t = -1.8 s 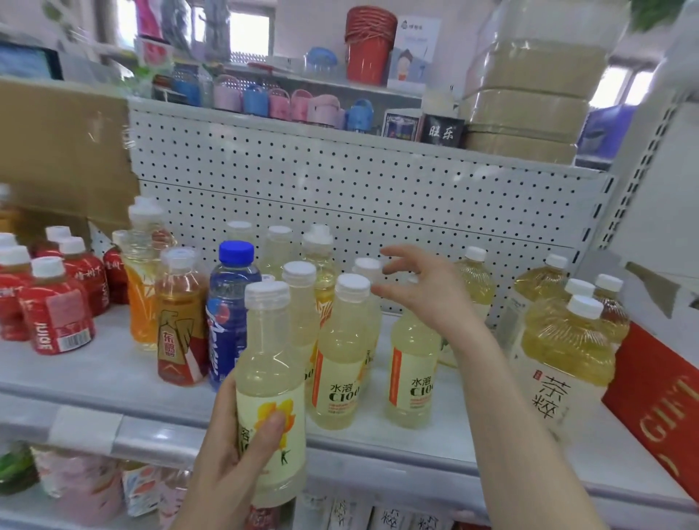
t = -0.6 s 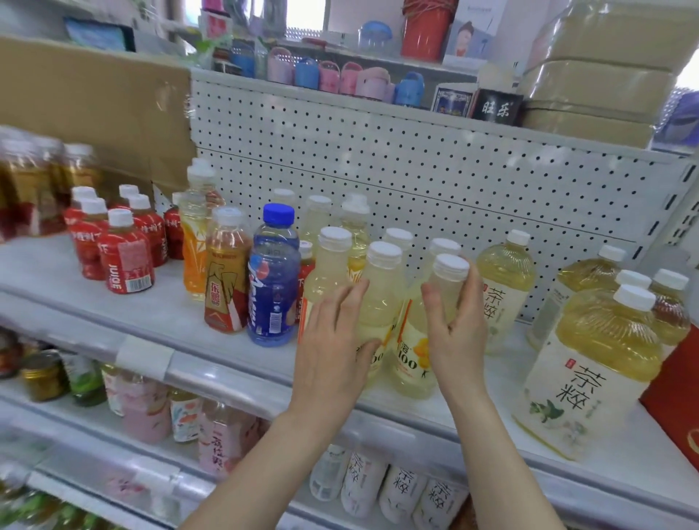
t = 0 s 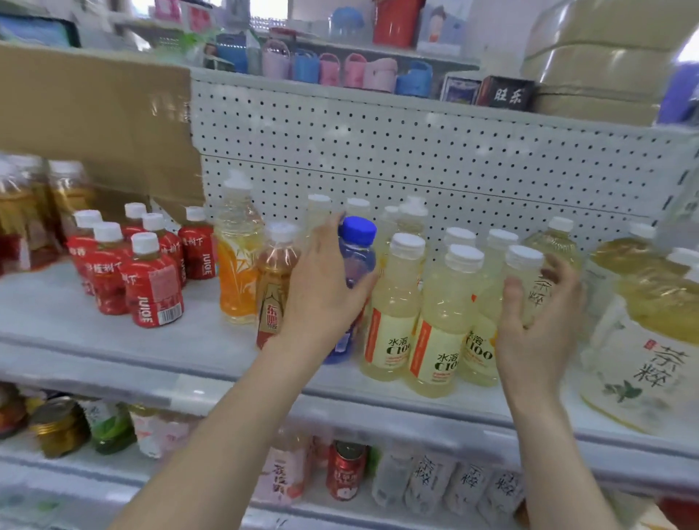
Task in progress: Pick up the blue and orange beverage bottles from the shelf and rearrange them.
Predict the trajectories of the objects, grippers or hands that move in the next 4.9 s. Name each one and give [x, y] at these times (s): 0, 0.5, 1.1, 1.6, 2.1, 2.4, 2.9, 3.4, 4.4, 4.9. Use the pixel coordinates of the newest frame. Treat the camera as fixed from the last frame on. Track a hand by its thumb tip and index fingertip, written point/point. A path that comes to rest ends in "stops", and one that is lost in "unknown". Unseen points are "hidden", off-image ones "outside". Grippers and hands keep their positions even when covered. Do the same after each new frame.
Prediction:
blue Mizone bottle: [352, 286] [136, 284] [104, 274] [158, 280] outside outside outside outside outside outside
small red juice bottle: [347, 290] [347, 290] [332, 306] [326, 324] [218, 319] [147, 296] [164, 277] stops
gold and red energy drink bottle: [275, 284] [275, 284] [275, 284] [275, 284] [275, 284] [275, 284] [275, 284] [268, 288] outside outside
left hand: [377, 271]/[346, 212] [241, 300]/[218, 241] [196, 263]/[180, 220] [237, 320]/[217, 271] [58, 327]/[29, 286] outside [21, 314]/[15, 280] [48, 331]/[69, 287] outside outside
right hand: [515, 277]/[547, 256] [409, 277]/[415, 248] [336, 269]/[337, 253] [290, 323]/[342, 289] [169, 313]/[231, 272] [102, 295]/[157, 256] [134, 278]/[179, 242] [246, 285]/[322, 266] outside outside

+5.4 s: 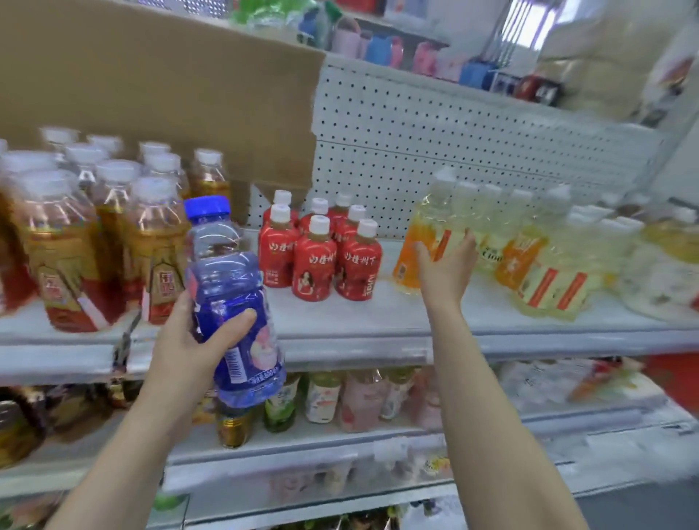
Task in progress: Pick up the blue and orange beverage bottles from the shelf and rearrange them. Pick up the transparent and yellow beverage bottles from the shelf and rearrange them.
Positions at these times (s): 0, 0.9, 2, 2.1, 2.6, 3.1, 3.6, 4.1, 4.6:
blue Mizone bottle: [233, 306] [162, 352] outside outside outside outside outside outside outside
orange sports drink bottle: [424, 232] [309, 317] outside outside outside outside stops
left hand: [248, 321]/[234, 281] [161, 367]/[161, 322] outside outside outside outside outside outside outside
right hand: [418, 241]/[467, 231] [277, 317]/[300, 290] outside outside outside outside outside outside outside

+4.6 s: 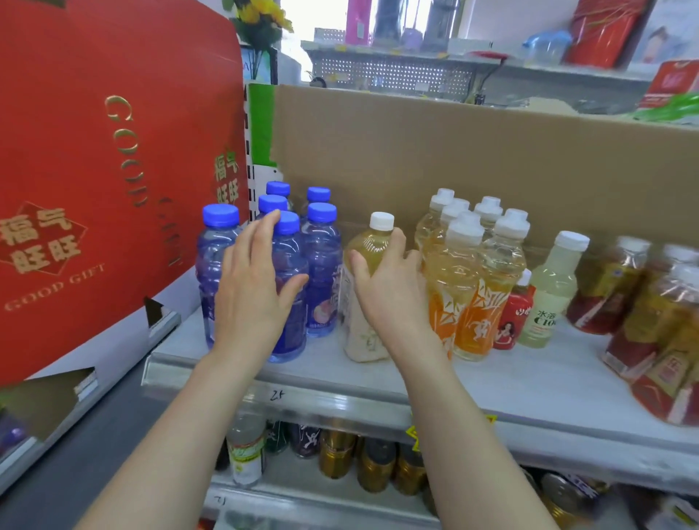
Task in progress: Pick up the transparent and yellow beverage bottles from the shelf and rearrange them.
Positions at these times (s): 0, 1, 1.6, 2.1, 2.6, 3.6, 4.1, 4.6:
large yellow tea bottle: [369, 290] [487, 349] [523, 371] [691, 474] outside outside outside outside
pale yellow C100 bottle: [552, 290] [552, 290] [593, 311] outside outside outside outside outside
left hand: [302, 275]/[271, 213] [540, 392]/[470, 339] [602, 409]/[496, 355] outside/[686, 461] outside outside outside outside
right hand: [358, 250]/[397, 226] [578, 263]/[555, 250] [590, 283]/[594, 282] outside outside outside outside outside

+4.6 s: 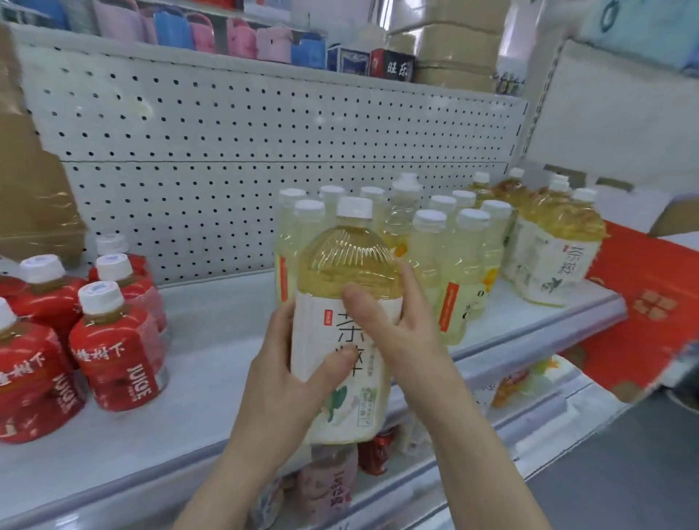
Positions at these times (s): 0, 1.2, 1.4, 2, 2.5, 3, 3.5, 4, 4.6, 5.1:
large yellow tea bottle: [346, 325] [526, 254] [516, 247] [539, 239] [539, 239] [539, 239] hidden hidden hidden hidden
orange sports drink bottle: [402, 219] [402, 219] [402, 219] [390, 237] [415, 167] [380, 297] [347, 444] outside hidden hidden
left hand: [350, 362]/[325, 305] [482, 269]/[451, 221] [484, 269]/[451, 223] [420, 188]/[387, 171] [418, 88]/[393, 90] [336, 196]/[335, 202] [294, 359]/[270, 344] unknown
right hand: [334, 295]/[359, 250] [514, 249]/[541, 208] [507, 244]/[529, 204] [463, 236]/[460, 207] [464, 257]/[492, 208] [394, 300]/[454, 228] [381, 362]/[341, 330] outside unknown

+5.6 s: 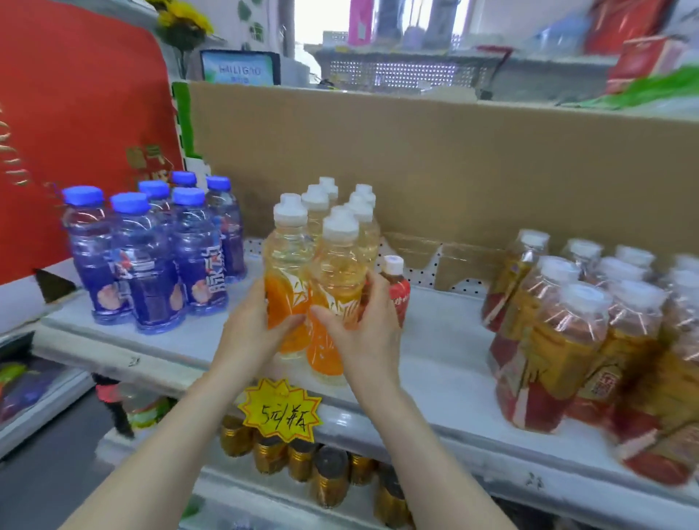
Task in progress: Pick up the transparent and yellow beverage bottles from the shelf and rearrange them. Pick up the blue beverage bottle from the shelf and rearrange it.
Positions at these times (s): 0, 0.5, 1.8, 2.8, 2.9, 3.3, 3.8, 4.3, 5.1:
blue Mizone bottle: [199, 252] [199, 252] [199, 252] [199, 252] [199, 252] [199, 252] [199, 252] [199, 252] [199, 273]
orange sports drink bottle: [287, 275] [286, 279] hidden hidden hidden hidden [285, 259] stops
small red juice bottle: [394, 290] [394, 290] outside outside outside outside hidden hidden hidden
left hand: [304, 315]/[284, 289] [328, 351]/[276, 271] outside outside outside outside [311, 474]/[314, 414] [83, 327]/[78, 275] [119, 210]/[128, 195]
right hand: [309, 305]/[357, 265] [388, 283]/[398, 270] outside outside outside outside [458, 470]/[441, 436] [205, 280]/[200, 249] [201, 220]/[226, 208]

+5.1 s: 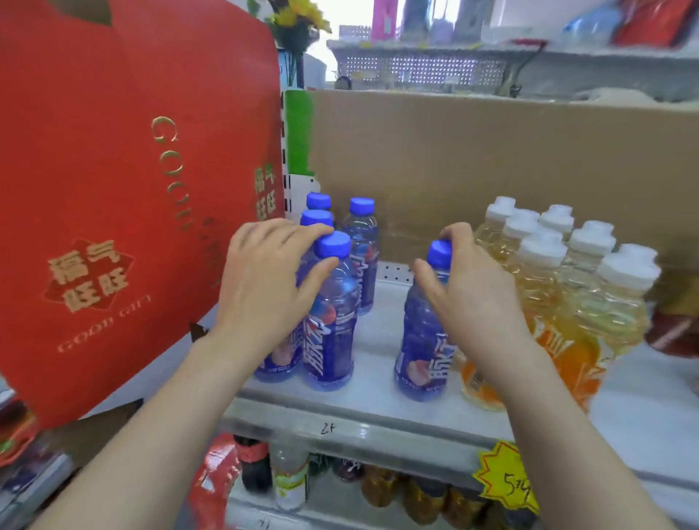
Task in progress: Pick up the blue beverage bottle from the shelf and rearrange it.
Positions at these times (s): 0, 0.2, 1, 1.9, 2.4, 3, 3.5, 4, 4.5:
blue Mizone bottle: [426, 326] [418, 341] [418, 341] [418, 341] [429, 302] [447, 262] [447, 262] [447, 262] [422, 296]
blue Mizone bottle: [330, 314] [330, 314] [330, 314] [330, 314] [315, 321] [311, 326] [311, 324] [312, 324] [318, 320]
blue Mizone bottle: [362, 255] [362, 255] [362, 255] [362, 255] [362, 255] [358, 260] [347, 280] [331, 255] [331, 255]
left hand: [329, 257]/[323, 235] [283, 239]/[278, 213] [265, 249]/[266, 224] [291, 243]/[292, 218] [316, 265]/[314, 239] [302, 268]/[306, 239] [303, 267]/[306, 239] [309, 264]/[312, 235] [318, 259]/[318, 234]
right hand: [416, 262]/[437, 244] [393, 213]/[397, 187] [287, 217]/[321, 215] [382, 247]/[397, 210] [422, 267]/[432, 228] [355, 217]/[358, 199] [341, 231]/[349, 216] [314, 193]/[317, 184] [431, 247]/[442, 235]

